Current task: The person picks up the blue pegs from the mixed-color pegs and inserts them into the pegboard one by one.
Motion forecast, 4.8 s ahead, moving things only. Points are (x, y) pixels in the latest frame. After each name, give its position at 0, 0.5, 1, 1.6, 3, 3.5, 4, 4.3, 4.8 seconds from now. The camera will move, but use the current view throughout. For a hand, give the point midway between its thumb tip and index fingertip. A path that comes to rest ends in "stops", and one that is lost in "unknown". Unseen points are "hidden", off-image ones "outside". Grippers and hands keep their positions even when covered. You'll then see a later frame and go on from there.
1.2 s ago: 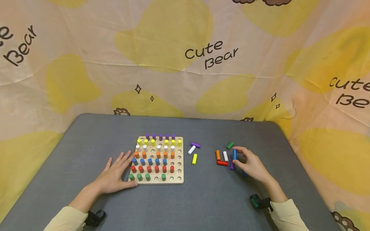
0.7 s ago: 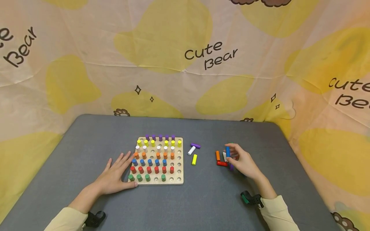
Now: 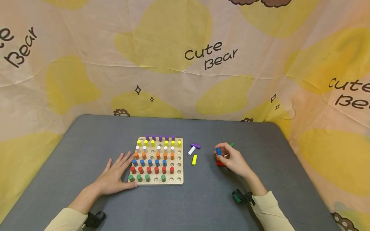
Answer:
blue cylindrical peg: (219, 152) (212, 151) (203, 152) (192, 156) (174, 160) (173, 161) stops
right hand: (214, 152) (208, 152) (199, 153) (189, 156) (171, 161) (170, 162) (169, 162) (173, 160) (191, 152)

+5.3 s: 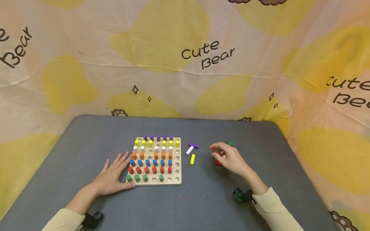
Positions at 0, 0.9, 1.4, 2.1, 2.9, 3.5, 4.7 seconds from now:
blue cylindrical peg: (242, 171) (242, 171) (242, 168) (241, 168) (233, 160) (220, 155) (190, 157)
right hand: (209, 152) (234, 159) (239, 168) (239, 169) (231, 161) (217, 156) (187, 157)

